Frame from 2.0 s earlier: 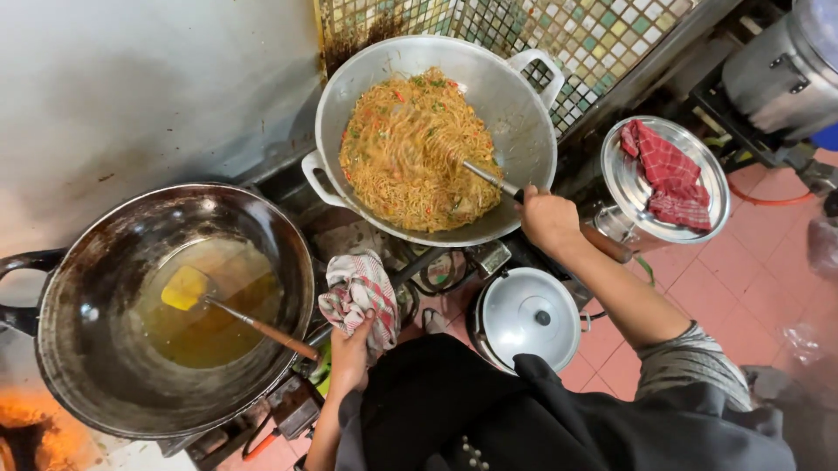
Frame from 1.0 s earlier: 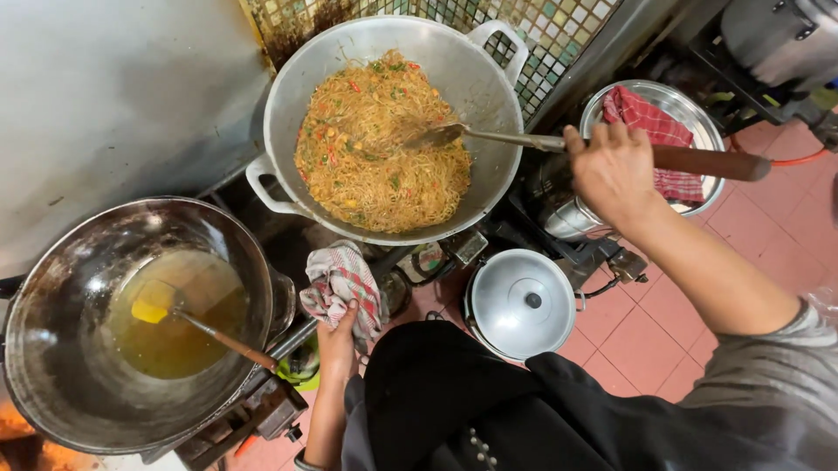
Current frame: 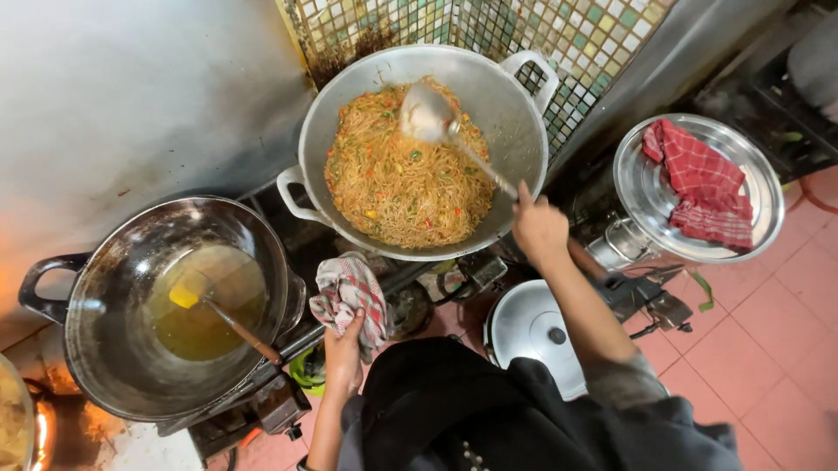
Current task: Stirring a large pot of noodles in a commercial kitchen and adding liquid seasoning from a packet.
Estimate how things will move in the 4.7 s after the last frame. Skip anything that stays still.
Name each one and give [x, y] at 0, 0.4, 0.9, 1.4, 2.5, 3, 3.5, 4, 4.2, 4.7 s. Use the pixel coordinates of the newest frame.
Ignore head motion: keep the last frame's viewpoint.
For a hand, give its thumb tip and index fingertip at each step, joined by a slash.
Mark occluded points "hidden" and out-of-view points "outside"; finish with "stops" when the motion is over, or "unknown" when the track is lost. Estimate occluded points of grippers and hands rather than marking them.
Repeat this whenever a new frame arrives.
long metal spatula with dark wooden handle: [505, 187] [498, 168] [554, 226] [548, 193] hidden hidden hidden hidden hidden [499, 160]
white cloth with red checks: [350, 300] [357, 304] [356, 302] [364, 303] [585, 388] outside outside outside hidden hidden
left hand: [358, 311]/[360, 307] [366, 314]/[367, 303] [364, 311]/[366, 298] [369, 316]/[374, 307] [548, 391]/[559, 373] outside outside outside outside outside
right hand: [516, 209]/[522, 183] [506, 183]/[513, 161] [573, 252]/[573, 228] [548, 215]/[562, 191] [579, 414]/[598, 387] outside outside outside outside outside

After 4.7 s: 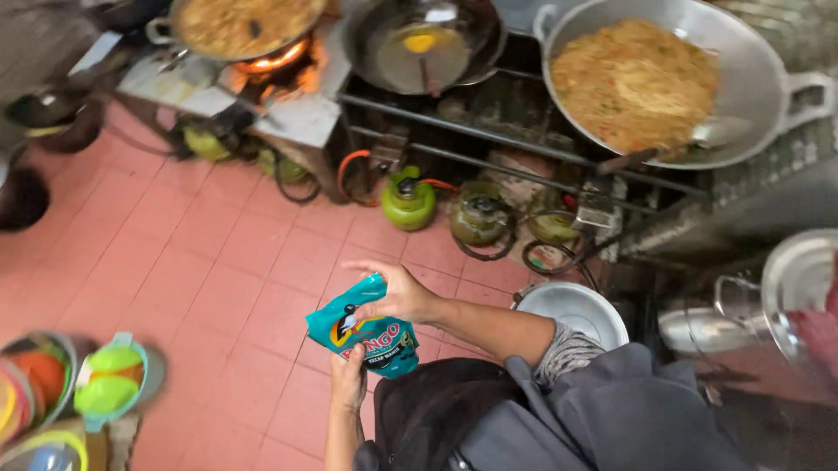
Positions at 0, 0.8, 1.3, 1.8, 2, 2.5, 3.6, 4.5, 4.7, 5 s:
teal Bango sweet soy sauce pouch: [365, 327] [593, 157] [645, 121] [690, 118] [713, 117] [673, 109] [723, 128] [718, 107] [725, 111] [712, 114]
left hand: [358, 345]/[356, 316] [582, 160]/[594, 157] [635, 121]/[641, 132] [682, 115]/[686, 125] [702, 115]/[710, 122] [663, 118]/[671, 125] [723, 133]/[731, 134] [702, 132]/[708, 129] [706, 143]/[713, 140] [697, 129]/[705, 128]
right hand: [355, 317]/[342, 273] [627, 135]/[625, 140] [647, 116]/[658, 109] [695, 110]/[705, 106] [723, 109]/[732, 106] [671, 111]/[682, 102] [742, 108]/[755, 88] [758, 83]/[760, 83] [719, 117]/[729, 113] [721, 114]/[722, 116]

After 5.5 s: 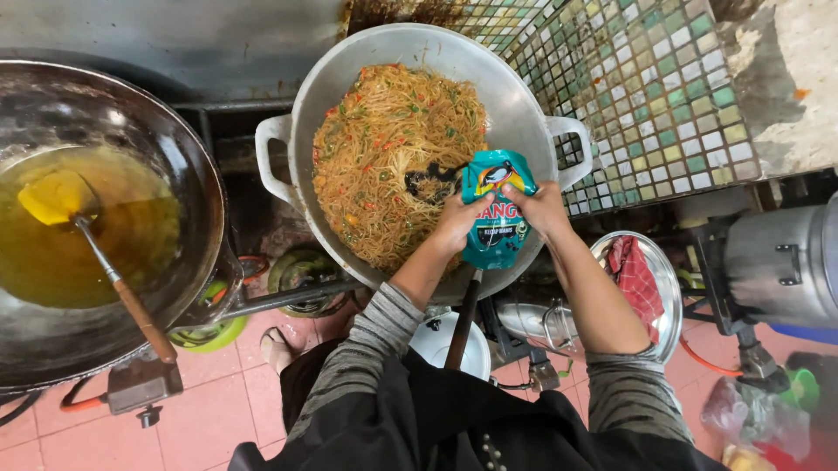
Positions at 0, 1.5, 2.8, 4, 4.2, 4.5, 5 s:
teal Bango sweet soy sauce pouch: [496, 208] [492, 156] [430, 381] outside outside outside outside
left hand: [492, 196]/[494, 191] [483, 127]/[492, 135] [406, 394]/[416, 378] outside outside outside outside
right hand: [501, 192]/[505, 190] [485, 117]/[494, 111] [466, 389]/[480, 378] outside outside outside outside

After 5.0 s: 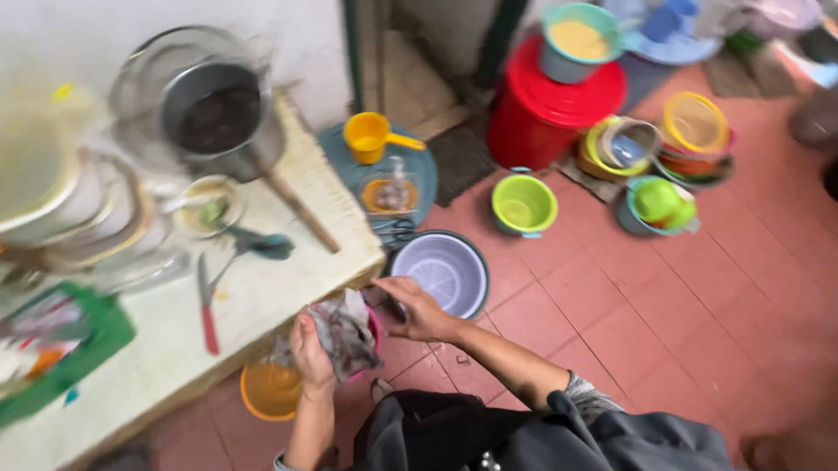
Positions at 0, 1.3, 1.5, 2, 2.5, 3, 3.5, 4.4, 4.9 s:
white cloth with red checks: [338, 334] outside outside outside outside outside outside outside outside
left hand: [306, 317]/[317, 302] outside outside outside outside outside outside outside outside
right hand: [386, 331]/[373, 278] outside outside outside outside unknown

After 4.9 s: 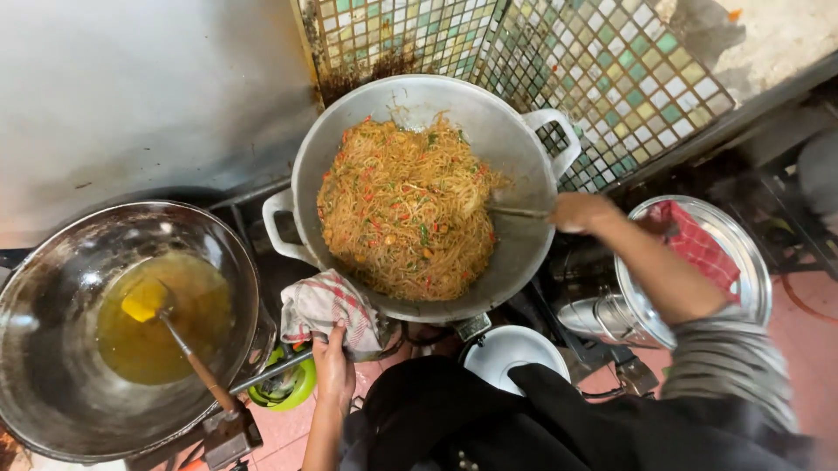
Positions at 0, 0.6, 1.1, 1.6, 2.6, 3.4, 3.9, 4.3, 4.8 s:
long metal spatula with dark wooden handle: [550, 215] [499, 213] [507, 237] [497, 264] [528, 169] [582, 187] [541, 213] [503, 216] [513, 244]
white cloth with red checks: [331, 311] [337, 309] [323, 326] [308, 349] [336, 313] [336, 301] [323, 319] [343, 310] [323, 336]
left hand: [340, 323]/[336, 306] [347, 319]/[342, 304] [335, 338]/[330, 320] [318, 362]/[320, 344] [348, 325]/[342, 308] [345, 316]/[343, 303] [334, 335]/[326, 316] [355, 324]/[348, 305] [335, 351]/[337, 333]
right hand: [546, 220]/[564, 222] [498, 221]/[498, 216] [508, 240]/[517, 226] [511, 264]/[510, 236] [531, 183]/[537, 181] [585, 188]/[583, 168] [533, 216]/[547, 219] [495, 221]/[498, 218] [514, 244]/[520, 233]

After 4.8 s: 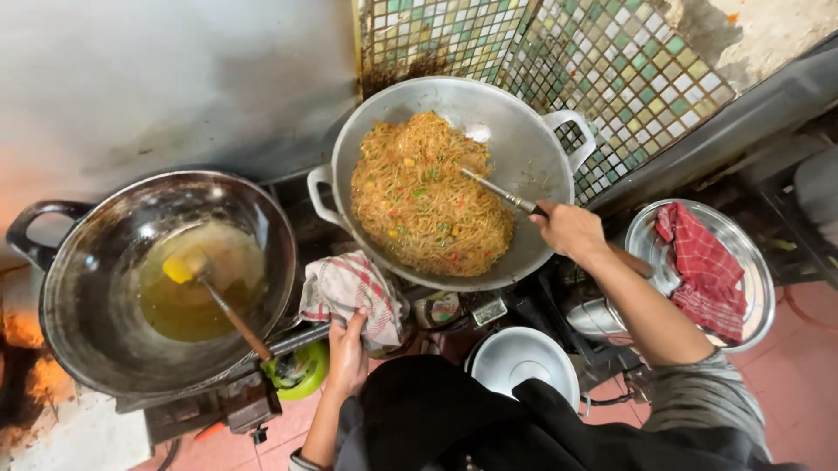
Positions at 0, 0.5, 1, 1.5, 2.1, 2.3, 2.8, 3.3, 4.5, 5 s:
long metal spatula with dark wooden handle: [534, 209] [567, 191] [520, 201] [535, 197] [560, 214] [563, 186] [584, 223] [503, 212] [528, 220] [579, 194]
white cloth with red checks: [352, 296] [340, 309] [357, 290] [360, 298] [333, 315] [330, 318] [349, 300] [378, 278] [340, 315] [350, 305]
left hand: [364, 309]/[364, 294] [349, 325]/[348, 305] [365, 304]/[364, 292] [371, 310]/[370, 298] [341, 332]/[344, 318] [338, 333]/[342, 318] [356, 316]/[356, 302] [387, 290]/[386, 279] [351, 331]/[354, 316] [360, 320]/[360, 303]
right hand: [532, 217]/[538, 210] [579, 201]/[586, 195] [515, 202]/[523, 207] [529, 202]/[534, 196] [571, 226]/[570, 205] [575, 194]/[582, 198] [595, 221]/[603, 224] [497, 212]/[498, 212] [550, 239]/[535, 207] [595, 203]/[596, 194]

